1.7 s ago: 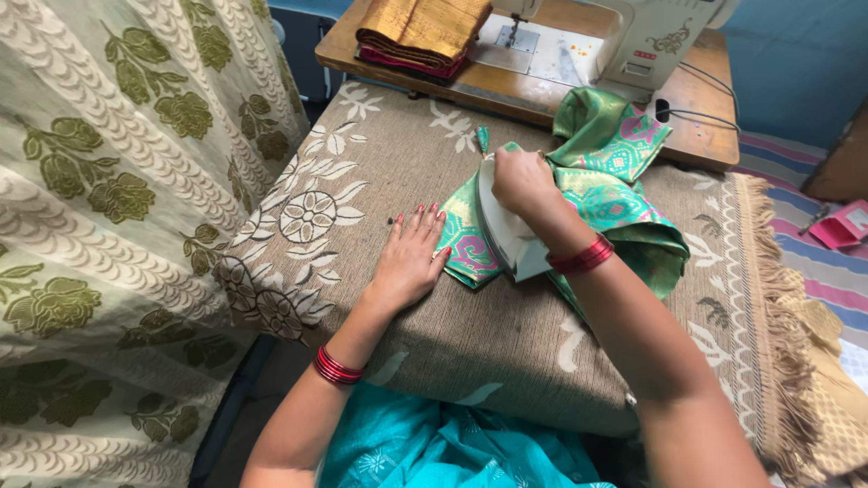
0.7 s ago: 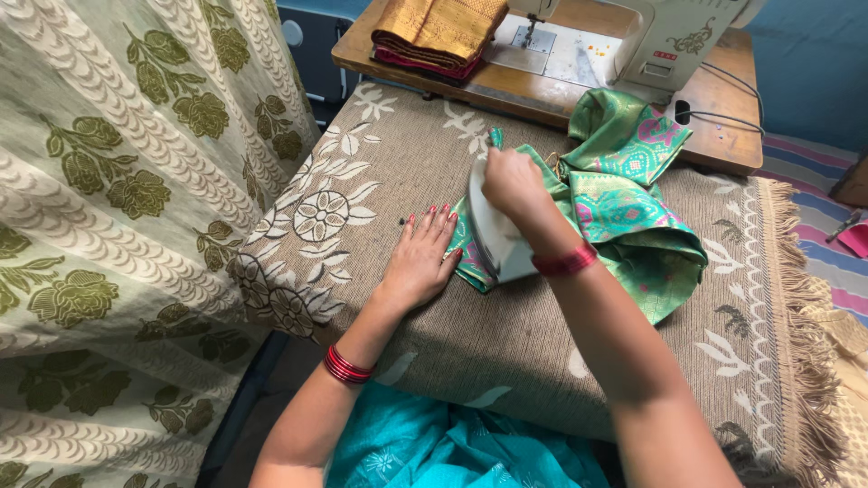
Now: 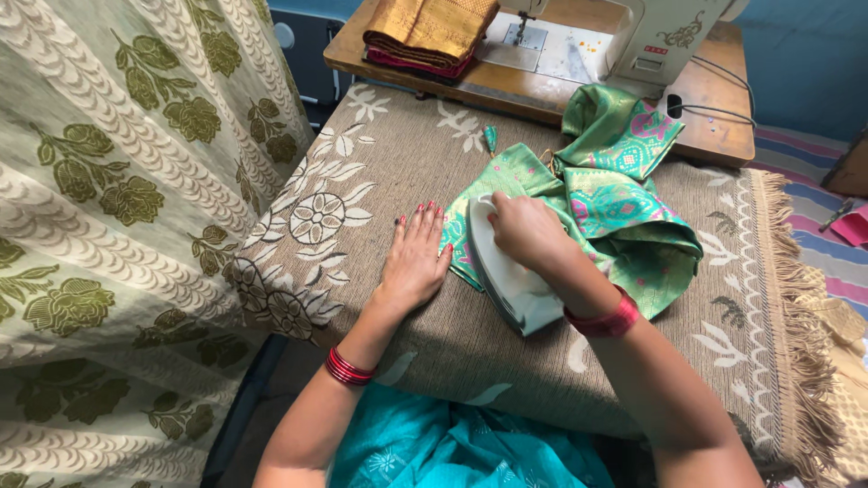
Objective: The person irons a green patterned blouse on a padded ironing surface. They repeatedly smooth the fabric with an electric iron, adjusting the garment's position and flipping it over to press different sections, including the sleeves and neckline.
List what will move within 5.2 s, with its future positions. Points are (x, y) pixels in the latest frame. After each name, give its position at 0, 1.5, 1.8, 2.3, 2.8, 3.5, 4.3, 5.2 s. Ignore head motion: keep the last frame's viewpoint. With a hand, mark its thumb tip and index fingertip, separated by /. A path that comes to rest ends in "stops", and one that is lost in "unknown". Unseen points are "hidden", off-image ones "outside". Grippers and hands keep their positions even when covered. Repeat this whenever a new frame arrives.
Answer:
white and grey electric iron: (515, 266) (505, 285) (530, 272) (494, 203) (506, 299) (497, 244) (500, 205) (495, 213)
left hand: (450, 249)/(437, 211) (425, 236)/(408, 201) (459, 257)/(453, 219) (454, 252)/(445, 212) (431, 240)/(422, 207) (428, 237)/(412, 201) (467, 264)/(454, 218) (451, 247)/(440, 210)
right hand: (491, 218)/(500, 210) (478, 245)/(472, 228) (516, 225)/(513, 214) (481, 158)/(483, 149) (478, 260)/(479, 247) (486, 200)/(484, 191) (494, 156)/(494, 150) (485, 162)/(489, 158)

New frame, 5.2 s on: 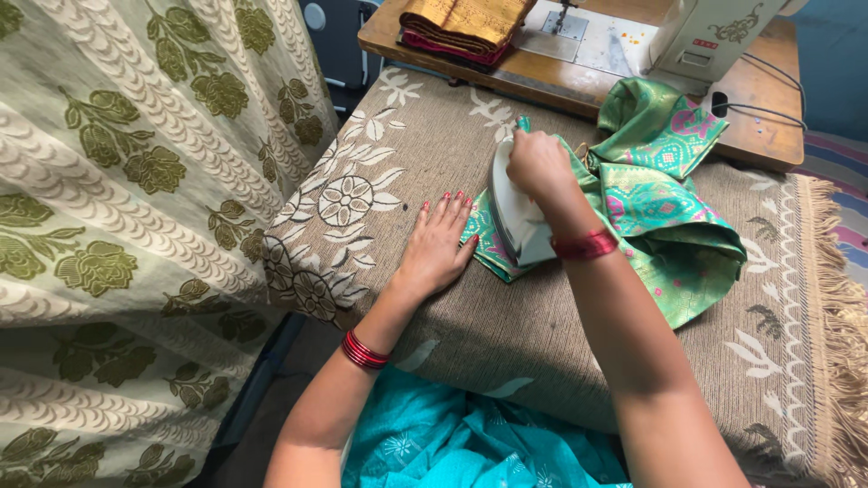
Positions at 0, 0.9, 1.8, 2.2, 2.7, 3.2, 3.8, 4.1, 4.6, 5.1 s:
white and grey electric iron: (522, 206) (527, 228) (522, 237) (517, 241) (514, 241) (550, 244) (525, 201) (536, 229) (540, 222) (532, 243)
left hand: (476, 238)/(466, 199) (464, 233)/(454, 197) (455, 227)/(443, 191) (449, 225)/(432, 187) (440, 224)/(426, 184) (489, 250)/(489, 210) (487, 251)/(486, 212) (485, 250)/(484, 211) (484, 248)/(480, 207) (457, 229)/(449, 194)
right hand: (515, 153)/(520, 149) (509, 180)/(519, 176) (497, 193)/(502, 184) (491, 209)/(488, 195) (492, 204)/(486, 189) (548, 193)/(547, 184) (523, 149)/(523, 147) (525, 181)/(528, 173) (537, 175)/(537, 166) (503, 199)/(506, 188)

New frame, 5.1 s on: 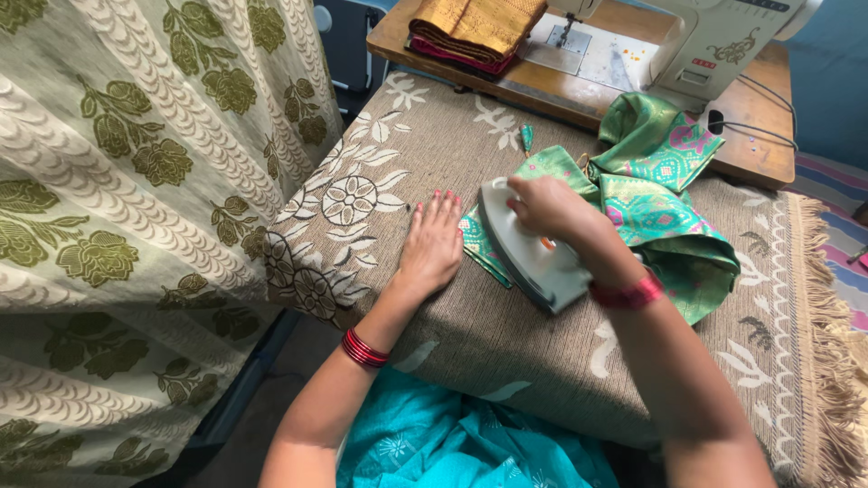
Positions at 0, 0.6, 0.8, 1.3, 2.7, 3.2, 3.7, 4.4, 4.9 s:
white and grey electric iron: (534, 248) (503, 234) (508, 250) (544, 249) (513, 262) (535, 259) (536, 229) (529, 218) (539, 261)
left hand: (461, 232)/(454, 197) (437, 224)/(427, 180) (432, 213)/(416, 172) (436, 203)/(433, 193) (435, 204)/(428, 187) (441, 213)/(447, 207) (442, 222)/(450, 214) (474, 237)/(472, 204) (459, 228)/(455, 193)
right hand: (508, 203)/(511, 194) (479, 198)/(477, 182) (482, 222)/(479, 210) (531, 201)/(529, 189) (484, 233)/(471, 215) (520, 212)/(518, 202) (533, 185)/(532, 171) (530, 166)/(531, 162) (518, 220)/(511, 205)

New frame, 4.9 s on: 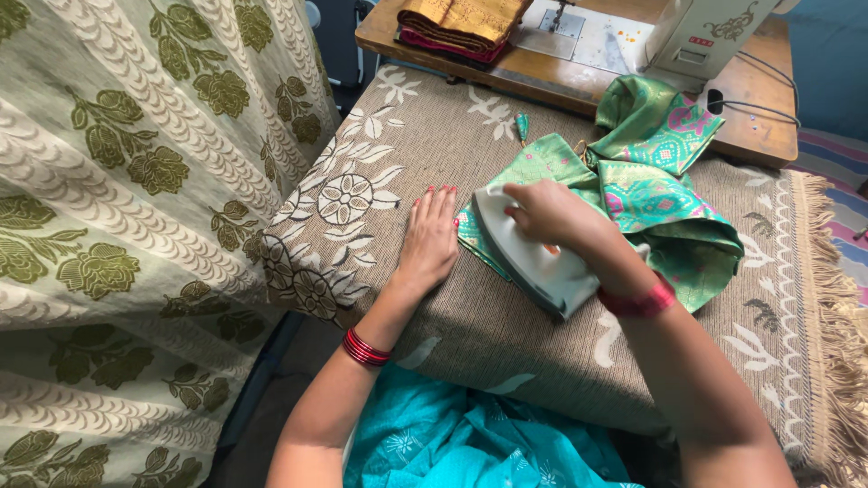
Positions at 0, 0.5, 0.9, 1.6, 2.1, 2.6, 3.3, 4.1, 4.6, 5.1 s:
white and grey electric iron: (536, 253) (507, 241) (516, 264) outside outside outside outside stops
green patterned blouse: (610, 198) (610, 198) (610, 198) (610, 198) (610, 198) (609, 204) (604, 206) (615, 179) (580, 146) (604, 91)
left hand: (454, 223)/(449, 188) (438, 214)/(431, 174) (422, 195)/(414, 172) (462, 217)/(450, 200) (465, 219)/(452, 199) (469, 227)/(454, 217) (441, 176)/(444, 178) (502, 191)/(505, 165) (585, 167)/(533, 98) (431, 75)/(439, 48)
right hand: (513, 213)/(506, 199) (483, 206)/(469, 185) (486, 242)/(467, 222) outside outside outside outside (663, 169)/(650, 145) (647, 99)/(631, 4) outside

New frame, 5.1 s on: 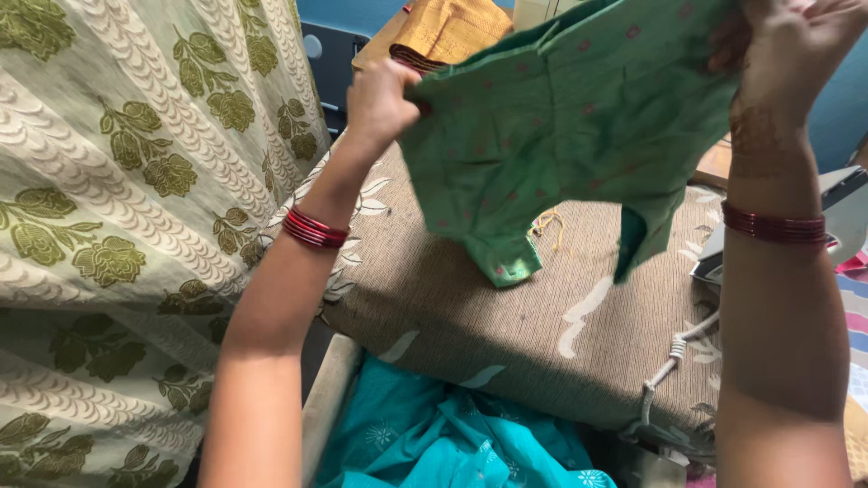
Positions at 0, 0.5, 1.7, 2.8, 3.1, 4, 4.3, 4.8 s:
green patterned blouse: (563, 122) (525, 12) (509, 226) (514, 225) (511, 225) (517, 214) stops
left hand: (417, 103)/(423, 81) (389, 14)/(389, 12) (419, 254)/(437, 240) (400, 176)/(388, 178) (410, 182)/(398, 175) (478, 150)/(473, 131) (448, 136)/(441, 126) (488, 171)/(475, 137)
right hand: outside (716, 1)/outside (593, 263)/(589, 250) (626, 193)/(631, 199) (610, 199)/(619, 204) (458, 255)/(445, 223) (456, 265)/(440, 226) (457, 269)/(433, 243)

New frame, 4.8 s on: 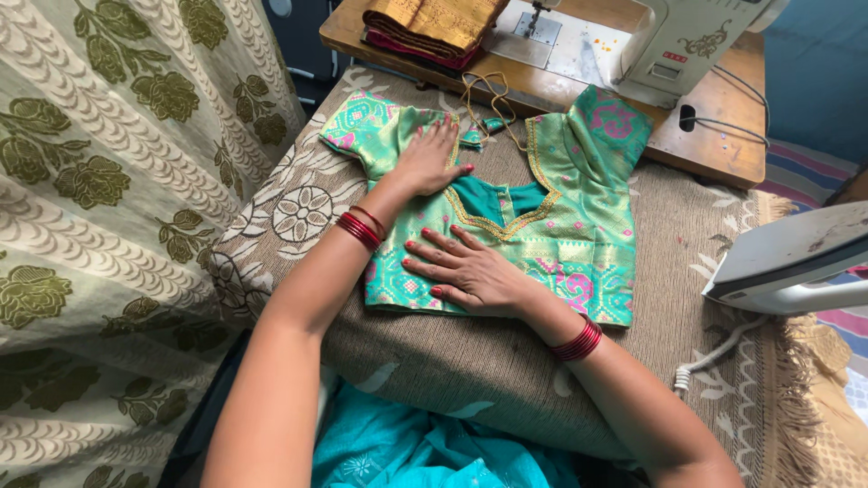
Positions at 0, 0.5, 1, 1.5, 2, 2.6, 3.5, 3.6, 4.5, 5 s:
white and grey electric iron: (803, 263) (803, 263) (803, 263) (803, 263) (803, 263) (803, 263) (803, 263) (806, 250) (635, 256) (535, 238)
left hand: (471, 162)/(456, 122) (463, 156)/(454, 128) (554, 116)/(554, 102) (558, 122)/(569, 99) (568, 198)/(572, 162) (579, 220)/(595, 207) (574, 404)/(580, 403) (572, 405)/(569, 407) (463, 257)/(454, 224) (439, 264)/(415, 218)
right hand: (433, 294)/(404, 262) (470, 315)/(441, 272) (532, 271)/(541, 209) (529, 279)/(537, 215) (548, 262)/(555, 213) (580, 251)/(619, 207) (860, 228)/(856, 241) (858, 228)/(846, 242) (595, 242)/(653, 232) (480, 222)/(530, 211)

